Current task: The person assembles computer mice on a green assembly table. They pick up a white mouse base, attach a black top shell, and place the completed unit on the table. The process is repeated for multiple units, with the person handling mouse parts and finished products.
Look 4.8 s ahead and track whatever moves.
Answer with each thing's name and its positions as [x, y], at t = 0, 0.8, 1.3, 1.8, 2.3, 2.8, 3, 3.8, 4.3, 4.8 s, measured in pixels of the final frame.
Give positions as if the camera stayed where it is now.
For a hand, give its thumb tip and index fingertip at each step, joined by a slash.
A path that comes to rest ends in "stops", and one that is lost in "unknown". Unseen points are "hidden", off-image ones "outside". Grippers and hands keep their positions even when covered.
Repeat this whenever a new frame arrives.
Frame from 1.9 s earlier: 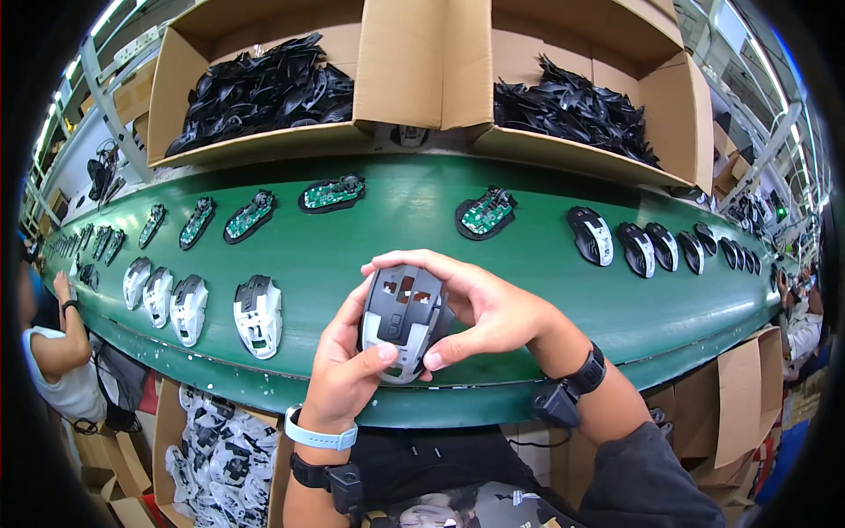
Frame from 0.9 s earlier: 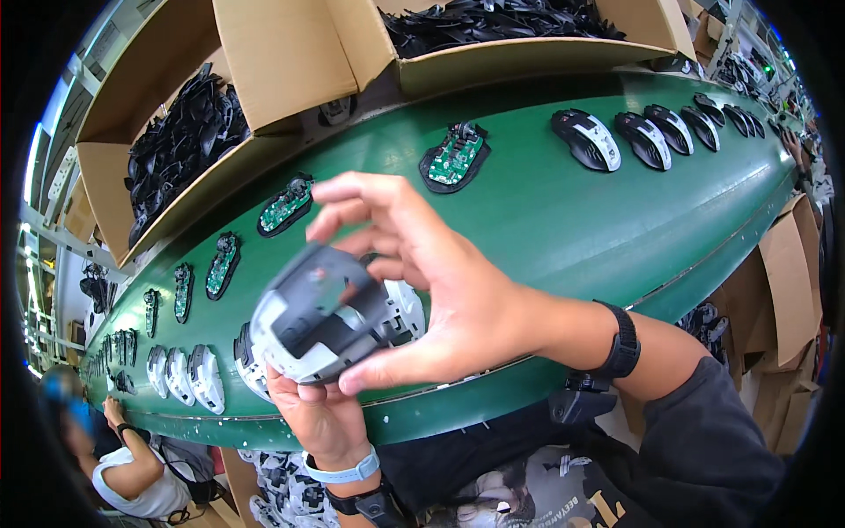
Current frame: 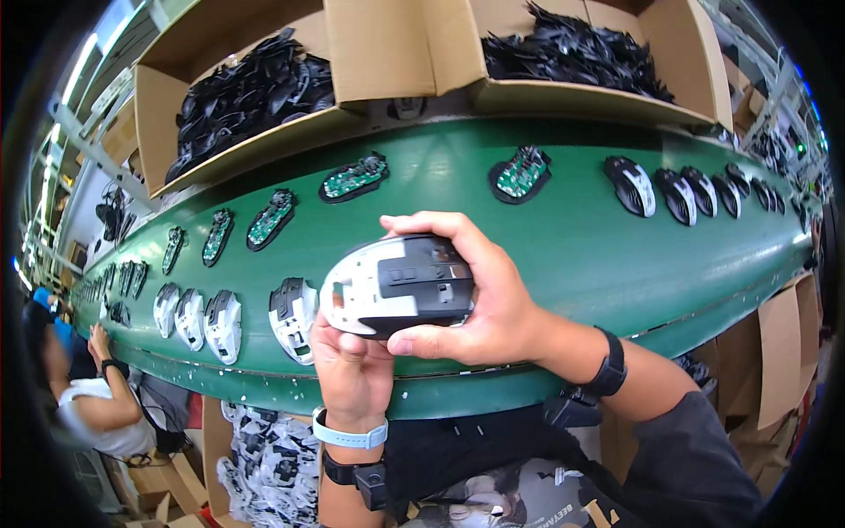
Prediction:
white and black mouse shell: [397, 285] [443, 279] [513, 185] [633, 189] [570, 181] [566, 181] [564, 176] [565, 178] [581, 186] [581, 186]
white and black mouse shell: [482, 212] [482, 212] [482, 212] [482, 212] [482, 212] [482, 212] [482, 212] [482, 212] [464, 210] [365, 303]
mouse base with circuit board: [520, 174] [520, 174] [520, 174] [520, 174] [520, 174] [571, 202] hidden hidden hidden hidden
left hand: [346, 340]/[346, 275] [457, 334]/[451, 306] [462, 334]/[449, 297] [443, 323]/[434, 310] [436, 323]/[425, 314] [432, 330]/[423, 323] [433, 335]/[422, 328] [427, 335]/[420, 330] [413, 320]/[405, 296] [385, 321]/[355, 279]
right hand: [396, 349]/[400, 227] [429, 273]/[415, 223] [529, 165]/[489, 134] [631, 184]/[607, 161] [573, 181]/[561, 150] [573, 180]/[560, 153] [568, 184]/[560, 157] [562, 177]/[562, 155] [473, 242]/[487, 177] [498, 56]/[513, 48]

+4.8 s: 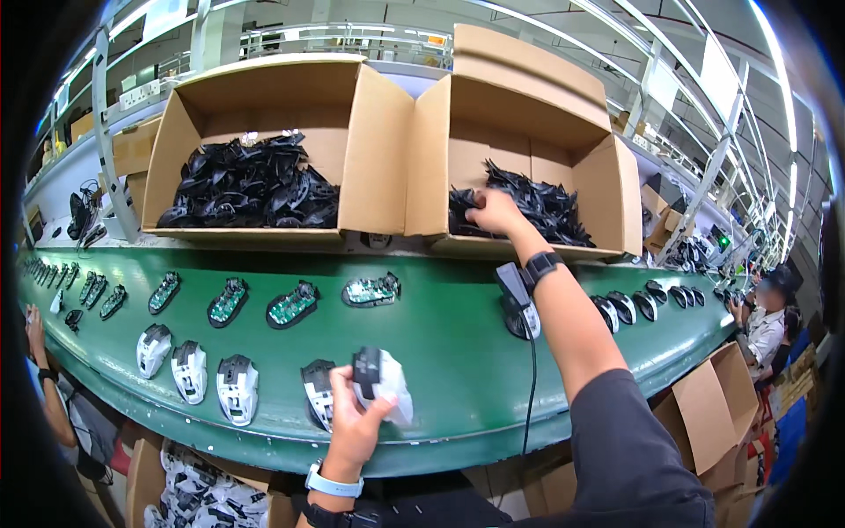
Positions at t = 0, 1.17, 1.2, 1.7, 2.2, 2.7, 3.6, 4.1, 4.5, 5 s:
white and black mouse shell: [382, 383] [360, 382] [359, 381] [372, 378] [372, 367] [371, 372] [348, 377] [356, 322] [499, 342] [439, 347]
curved black side panel: hidden [406, 372] [401, 374] [393, 371] [389, 401] [381, 409] hidden hidden hidden hidden
mouse base with circuit board: [371, 290] [371, 290] [371, 290] [371, 290] [371, 290] [371, 290] [371, 290] [385, 288] [443, 355] [443, 355]
left hand: [392, 397]/[363, 369] [354, 388]/[340, 344] [354, 388]/[340, 342] [406, 414]/[352, 344] [376, 420]/[353, 378] [345, 418]/[332, 404] [363, 420]/[352, 396] [345, 404]/[335, 403] [349, 408]/[337, 408] [339, 405]/[329, 403]
right hand: [467, 216]/[477, 209] [406, 385]/[404, 318] [401, 391]/[398, 323] [393, 395]/[384, 324] [388, 415]/[397, 312] [387, 440]/[402, 320] [349, 399]/[350, 330] [341, 335]/[342, 302] [494, 357]/[484, 322] [450, 372]/[425, 350]

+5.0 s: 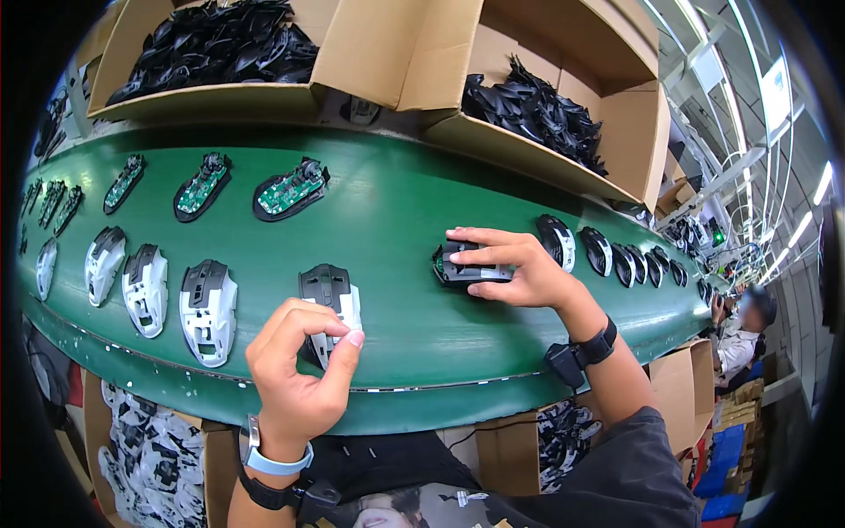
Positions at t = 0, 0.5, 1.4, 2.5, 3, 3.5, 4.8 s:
white and black mouse shell: [475, 263] [482, 257] [511, 213] [536, 230] stops
white and black mouse shell: [330, 309] [330, 309] [331, 327] [331, 302] [312, 356] [300, 351] [368, 302]
curved black side panel: hidden hidden hidden [443, 227] [367, 351] [351, 344] [387, 331]
mouse base with circuit board: [456, 268] [476, 266] hidden hidden hidden hidden hidden
left hand: [351, 334]/[338, 333] [344, 338]/[332, 337] [358, 328]/[315, 288] [333, 322]/[324, 264] [275, 367]/[338, 300] [283, 380]/[326, 295] [351, 341]/[354, 307]
right hand: [478, 294]/[455, 263] [473, 272]/[466, 237] [504, 204]/[527, 177] [471, 200]/[447, 154] [352, 394]/[341, 380] [330, 386]/[322, 335] [403, 349]/[425, 242]

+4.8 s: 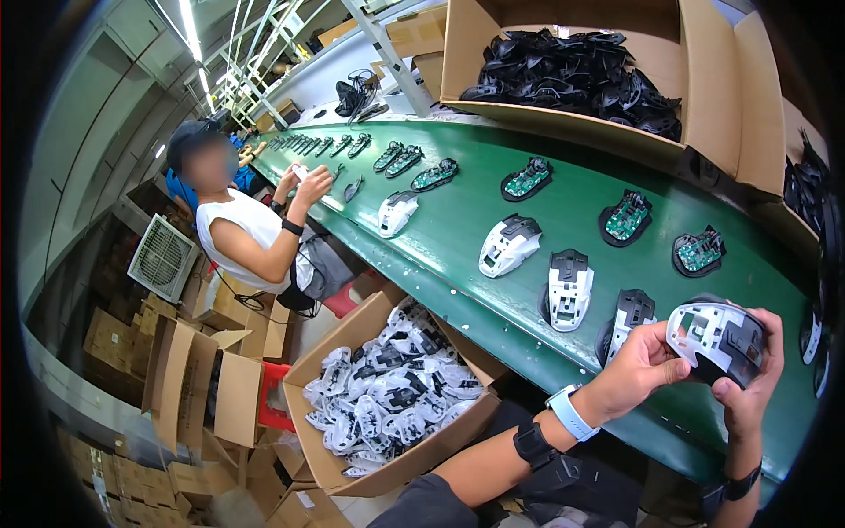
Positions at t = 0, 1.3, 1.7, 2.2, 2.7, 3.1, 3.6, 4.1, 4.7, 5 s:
white and black mouse shell: [716, 341] [739, 334] [697, 267] [785, 375] [775, 377] [775, 382] [755, 305] [748, 320] [761, 326] [761, 326]
white and black mouse shell: [629, 325] [629, 325] [629, 325] [629, 325] [663, 345] [432, 315] [415, 354] [482, 357] [513, 402] [699, 290]
mouse base with circuit board: [698, 251] [698, 251] [729, 255] [738, 313] [738, 313] [738, 313] [738, 313] hidden hidden hidden
left hand: [691, 366]/[697, 343] [697, 390]/[696, 385] [695, 414]/[684, 410] [693, 401]/[679, 407] [649, 373]/[636, 325] [402, 327]/[426, 296] [387, 364]/[399, 344] [425, 367]/[477, 340] [551, 418]/[466, 378] [538, 439]/[502, 383]
right hand: [719, 384]/[750, 310] [731, 339]/[739, 308] [693, 270]/[691, 244] [776, 386]/[789, 357] [768, 389]/[778, 360] [771, 394]/[782, 362] [750, 315]/[751, 284] [743, 329]/[740, 299] [541, 450]/[564, 403] [702, 295]/[690, 298]

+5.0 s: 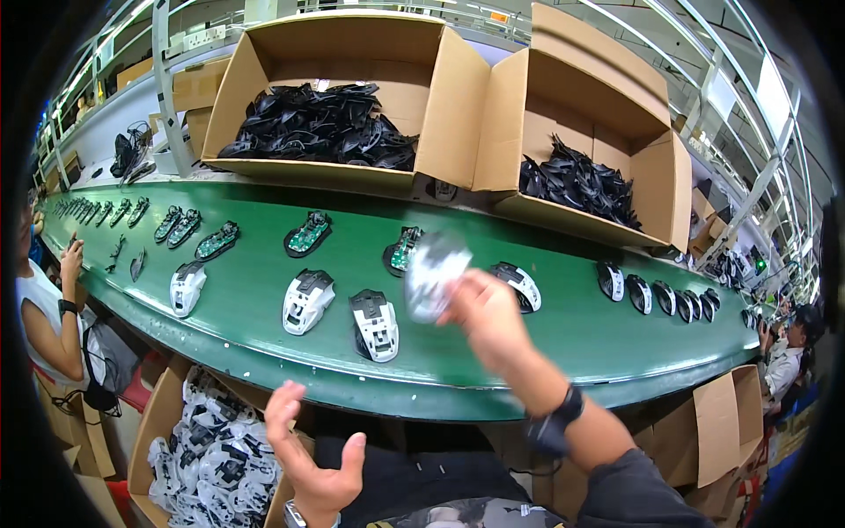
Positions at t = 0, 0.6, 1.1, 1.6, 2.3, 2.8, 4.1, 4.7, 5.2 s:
white and black mouse shell: [434, 275] [465, 205] [464, 201] [463, 195] hidden hidden hidden [459, 185] hidden
white and black mouse shell: [374, 325] [374, 325] [374, 325] [374, 325] [374, 325] [374, 325] [438, 312] [427, 319] [455, 331]
white and black mouse shell: [308, 301] [308, 301] [308, 301] [308, 301] [312, 315] [365, 328] stops
white and black mouse shell: hidden hidden hidden hidden hidden hidden [225, 460] [209, 465] [205, 467]
left hand: [352, 442]/[291, 399] [307, 436]/[299, 433] [306, 443]/[298, 442] [218, 518]/outside [184, 527]/outside outside [228, 481]/[218, 461] [208, 482]/[203, 462] [212, 495]/[205, 473]
right hand: [446, 281]/[437, 288] [476, 197]/[475, 201] [455, 210]/[483, 198] [463, 199]/[477, 192] [336, 352]/[305, 298] [376, 332]/[368, 281] [425, 327]/[425, 292] [403, 334]/[415, 301] [387, 135]/[392, 121]

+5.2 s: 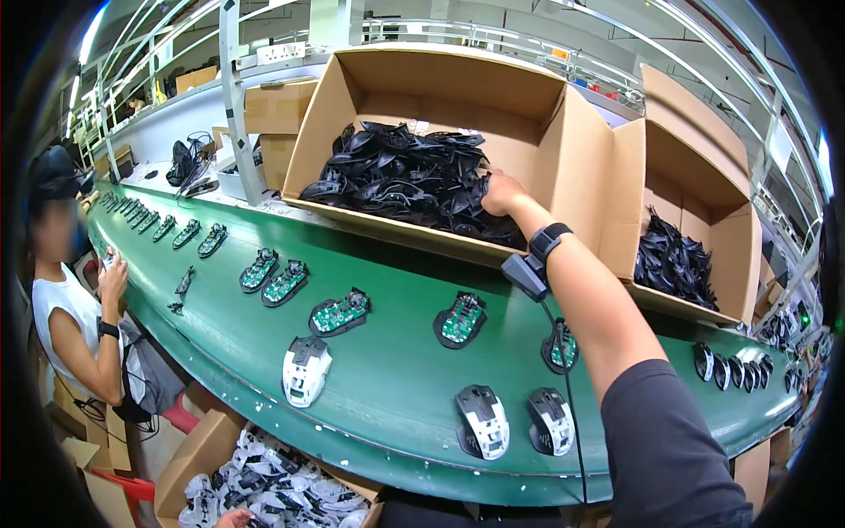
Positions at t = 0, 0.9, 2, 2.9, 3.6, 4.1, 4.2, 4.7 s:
white and black mouse shell: [252, 512] [247, 518] outside outside outside [504, 479] [501, 448] [502, 440]
curved black side panel: hidden [545, 190] outside outside outside [488, 500] [486, 469] [483, 443]
left hand: outside/[250, 516] [229, 519]/[235, 505] outside outside outside [481, 481]/[475, 441] [478, 451]/[470, 412] [511, 449]/[473, 405]
right hand: [489, 198]/[493, 181] [563, 173]/[549, 172] outside outside outside [635, 395]/[649, 371] [679, 285]/[676, 287] [681, 266]/[677, 258]

